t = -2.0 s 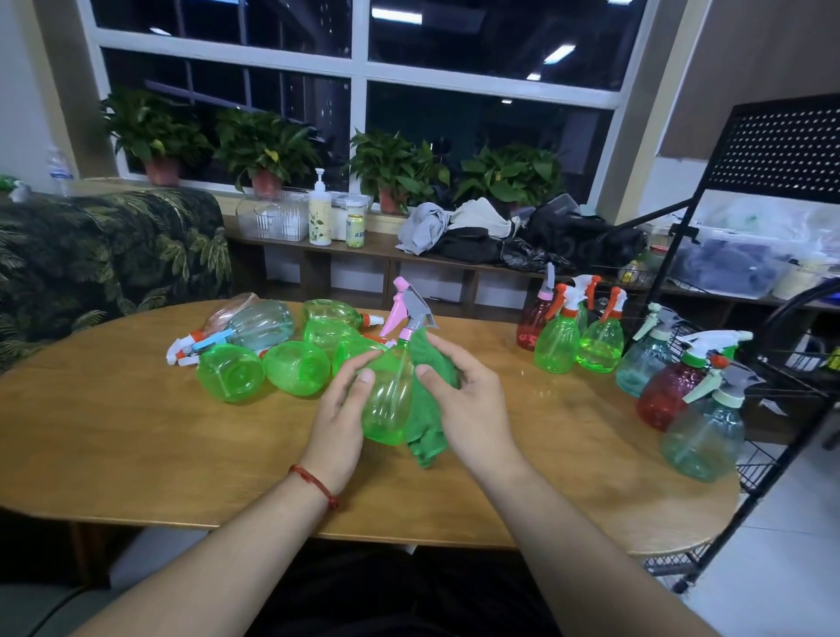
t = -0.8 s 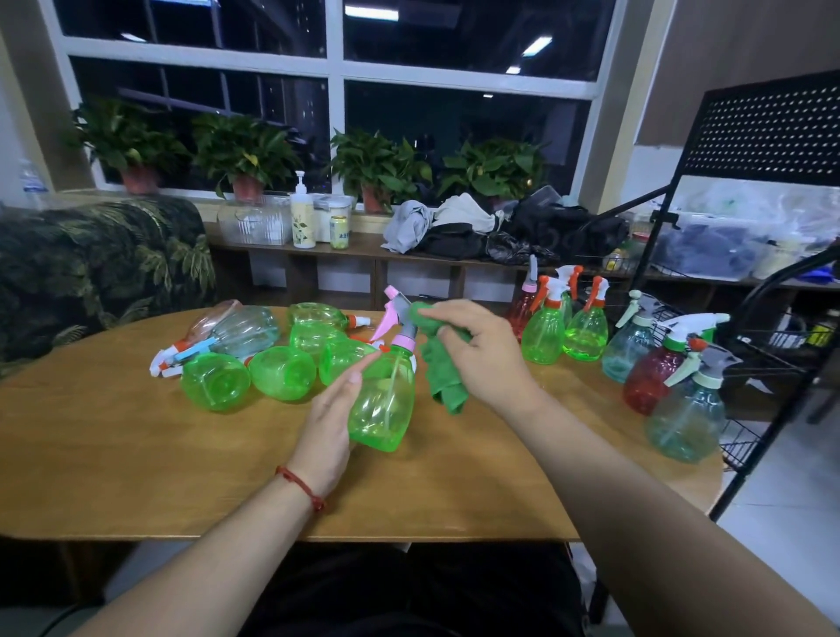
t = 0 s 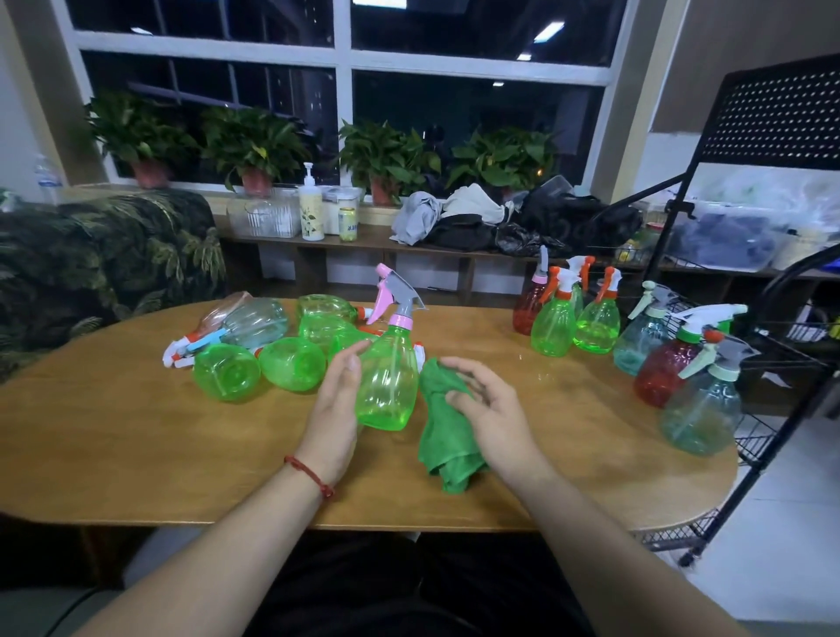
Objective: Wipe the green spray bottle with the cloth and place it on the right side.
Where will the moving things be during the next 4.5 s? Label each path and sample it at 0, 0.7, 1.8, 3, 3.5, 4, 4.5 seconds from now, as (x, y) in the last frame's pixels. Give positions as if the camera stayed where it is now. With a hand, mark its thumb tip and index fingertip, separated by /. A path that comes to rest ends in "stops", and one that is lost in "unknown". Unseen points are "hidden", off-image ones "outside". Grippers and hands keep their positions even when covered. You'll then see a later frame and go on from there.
green spray bottle with pink and grey trigger: (390, 381) (523, 377) (607, 342) (591, 345) stops
green cloth: (448, 427) (560, 413) (614, 412) (449, 396) (461, 419) (453, 408) (448, 415)
green spray bottle with white and orange trigger: (352, 345) (352, 345) (352, 345) (376, 356) (418, 394) (407, 399) (405, 403)
left hand: (360, 352)/(375, 341) (529, 390)/(511, 355) (605, 351)/(559, 314) (392, 382)/(352, 341) (424, 447)/(399, 375) (418, 443)/(410, 353) (416, 439)/(412, 363)
right hand: (451, 397)/(443, 365) (565, 387)/(560, 350) (636, 392)/(644, 358) (461, 375)/(459, 341) (460, 391)/(453, 360) (461, 385)/(449, 363) (453, 392)/(430, 371)

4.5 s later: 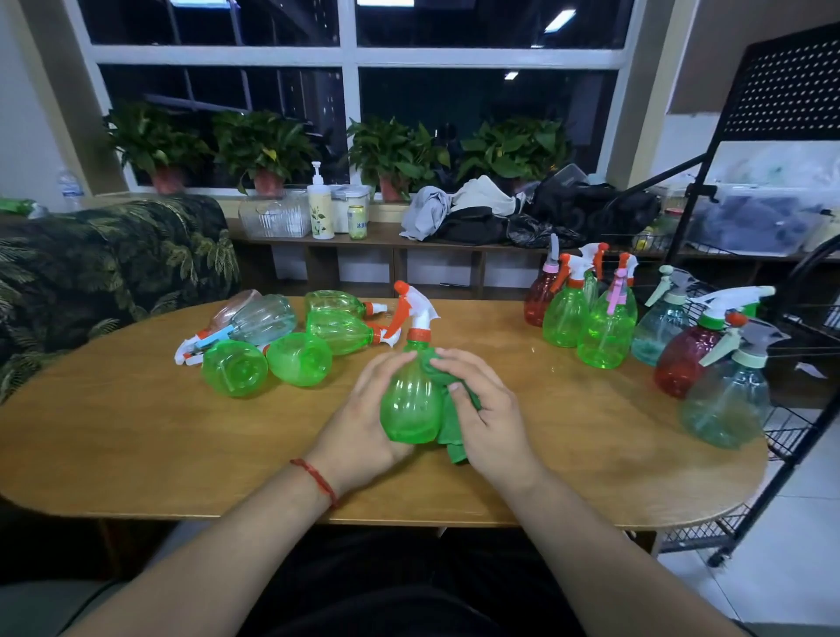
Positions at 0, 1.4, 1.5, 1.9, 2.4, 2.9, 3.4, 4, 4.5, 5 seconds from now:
green cloth: (453, 407) (465, 411) (462, 415) (439, 429) (463, 413) (466, 413) (447, 428) (471, 415) (450, 425) (459, 414)
green spray bottle with white and orange trigger: (412, 397) (422, 402) (416, 397) (380, 367) (415, 396) (420, 399) (391, 382) (427, 408) (402, 388) (423, 407)
left hand: (421, 432)/(415, 354) (440, 459)/(421, 362) (438, 451)/(414, 359) (415, 407)/(368, 339) (429, 446)/(406, 358) (443, 453)/(415, 354) (425, 416)/(380, 343) (447, 466)/(426, 360) (434, 429)/(392, 345) (444, 459)/(428, 360)
right hand: (458, 384)/(434, 362) (465, 383)/(447, 357) (463, 387)/(443, 363) (445, 395)/(423, 379) (464, 383)/(449, 357) (464, 386)/(448, 359) (447, 401)/(430, 377) (465, 385)/(450, 357) (454, 398)/(432, 378) (463, 385)/(441, 360)

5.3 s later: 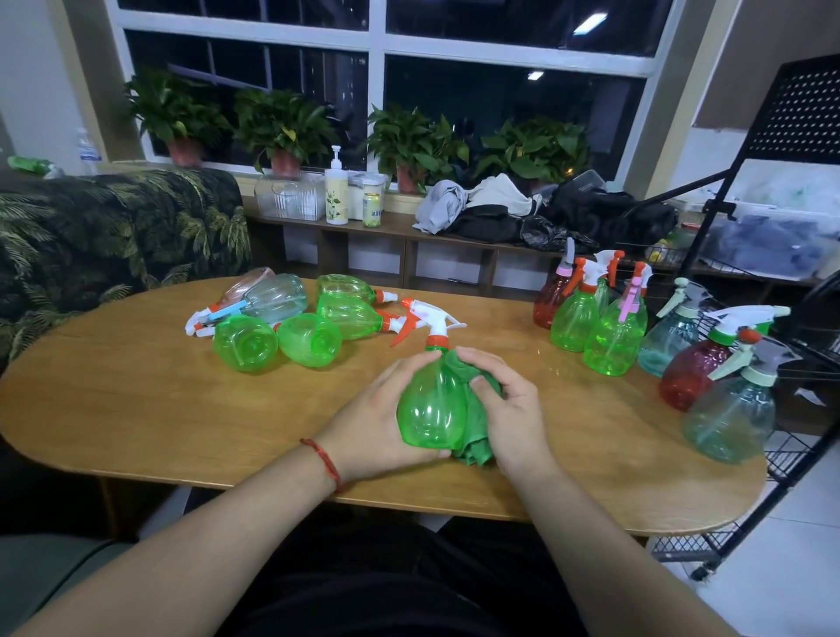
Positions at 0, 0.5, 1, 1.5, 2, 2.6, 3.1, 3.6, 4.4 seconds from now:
green cloth: (474, 410) (453, 424) (474, 411) (446, 427) (485, 413) (453, 421) (466, 408) (471, 414) (463, 415)
green spray bottle with white and orange trigger: (433, 401) (412, 376) (431, 395) (407, 373) (442, 401) (406, 368) (426, 386) (431, 394) (426, 395)
left hand: (451, 456)/(442, 353) (436, 421)/(407, 335) (450, 449)/(437, 348) (434, 414)/(400, 334) (457, 458)/(447, 350) (440, 405)/(399, 328) (445, 432)/(428, 341) (452, 444)/(433, 347) (444, 449)/(433, 350)
right hand: (474, 382)/(458, 356) (458, 390)/(431, 367) (474, 379)/(458, 352) (453, 394)/(427, 375) (481, 378)/(468, 349) (460, 393)/(435, 374) (471, 377)/(454, 346) (473, 383)/(453, 355) (467, 382)/(444, 355)

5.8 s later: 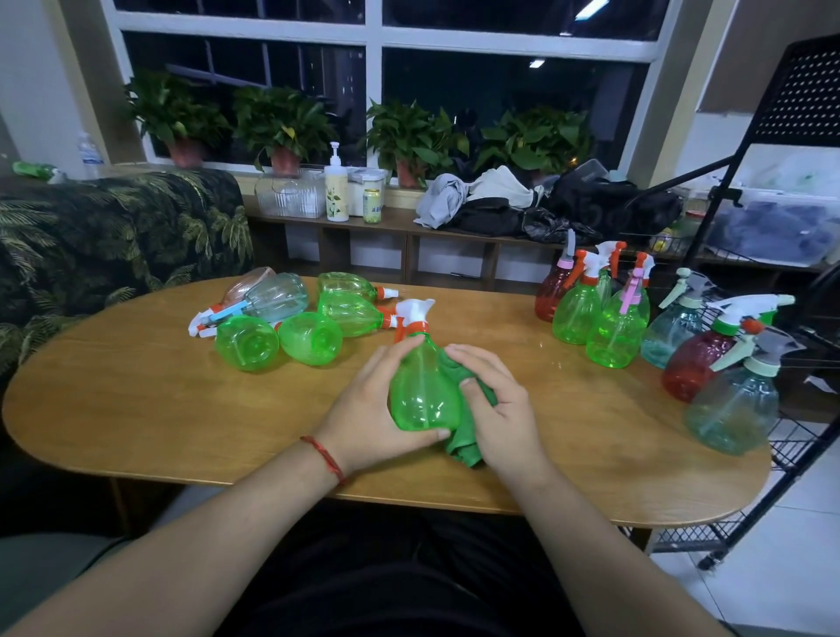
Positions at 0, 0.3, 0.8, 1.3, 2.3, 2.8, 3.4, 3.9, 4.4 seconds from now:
green cloth: (465, 412) (487, 412) (453, 418) (463, 402) (455, 416) (480, 410) (453, 410) (442, 397) (476, 407)
green spray bottle with white and orange trigger: (424, 385) (442, 398) (405, 368) (424, 388) (408, 368) (437, 392) (414, 374) (411, 374) (436, 389)
left hand: (447, 436)/(424, 339) (458, 458)/(448, 348) (438, 403)/(399, 326) (448, 437)/(430, 341) (437, 407)/(401, 326) (450, 445)/(434, 350) (441, 417)/(407, 331) (432, 412)/(406, 333) (456, 442)/(436, 343)
right hand: (468, 379)/(447, 353) (480, 376)/(467, 347) (462, 391)/(438, 362) (471, 378)/(453, 352) (462, 394)/(444, 370) (474, 376)/(464, 343) (465, 392)/(440, 367) (450, 393)/(419, 371) (473, 373)/(461, 341)

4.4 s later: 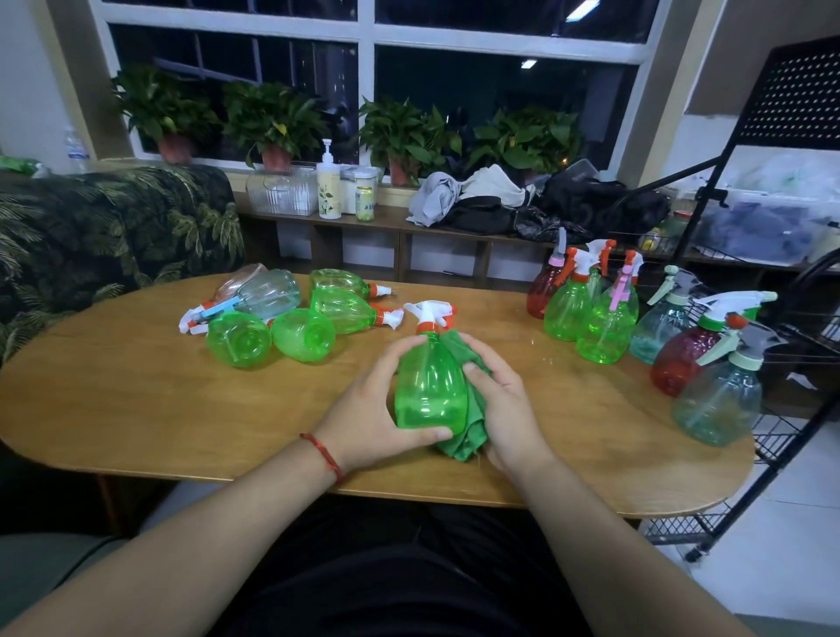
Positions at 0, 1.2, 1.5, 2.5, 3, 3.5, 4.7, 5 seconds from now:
green spray bottle with white and orange trigger: (430, 384) (433, 385) (419, 374) (434, 394) (417, 368) (424, 364) (441, 341) (430, 315)
left hand: (450, 436)/(430, 339) (448, 440)/(434, 338) (442, 416)/(416, 328) (450, 448)/(441, 346) (441, 403)/(411, 319) (426, 353)/(419, 321) (464, 370)/(443, 322) (449, 334)/(426, 286)
right hand: (467, 368)/(455, 336) (470, 368)/(459, 336) (463, 380)/(447, 348) (469, 372)/(456, 341) (462, 378)/(449, 345) (472, 374)/(462, 341) (484, 367)/(467, 344) (477, 370)/(457, 349)

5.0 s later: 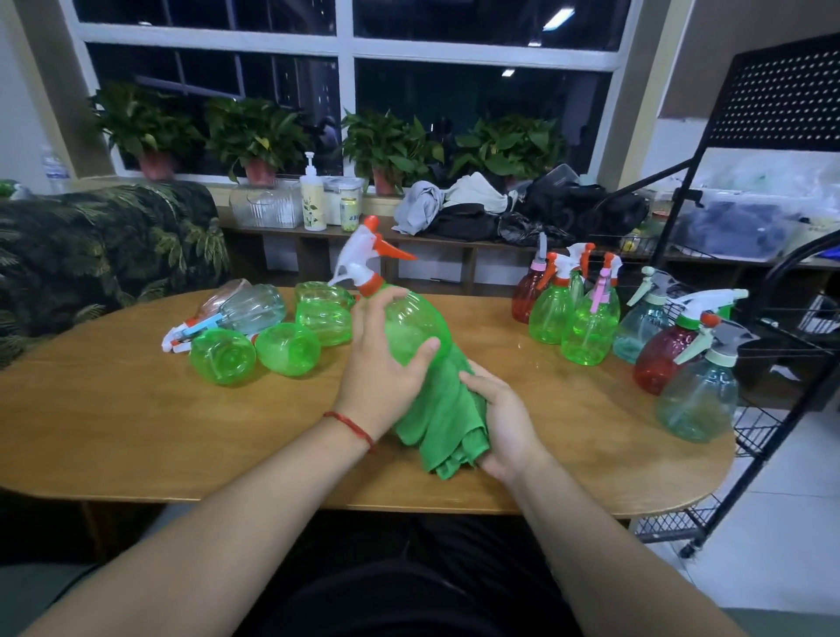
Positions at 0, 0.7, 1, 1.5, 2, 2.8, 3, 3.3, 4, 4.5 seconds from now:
green cloth: (446, 414) (434, 407) (434, 393) (394, 344) (417, 344) (441, 364) (419, 330) (429, 359) (450, 352) (448, 419)
green spray bottle with white and orange trigger: (411, 326) (389, 372) (376, 391) (385, 406) (387, 410) (378, 411) (382, 413) (386, 409) stops
left hand: (430, 344)/(406, 297) (412, 379)/(382, 322) (398, 402)/(372, 335) (411, 421)/(388, 358) (406, 425)/(387, 355) (400, 433)/(373, 352) (408, 442)/(381, 355) (413, 443)/(390, 355) (411, 441)/(389, 353) (412, 437)/(384, 352)
right hand: (460, 378)/(440, 358) (438, 388)/(427, 356) (432, 383)/(442, 341) (410, 363)/(387, 338) (426, 348)/(409, 320) (448, 344)/(437, 313) (430, 332)/(404, 306) (430, 330)/(400, 312) (456, 325)/(434, 304) (449, 390)/(429, 371)

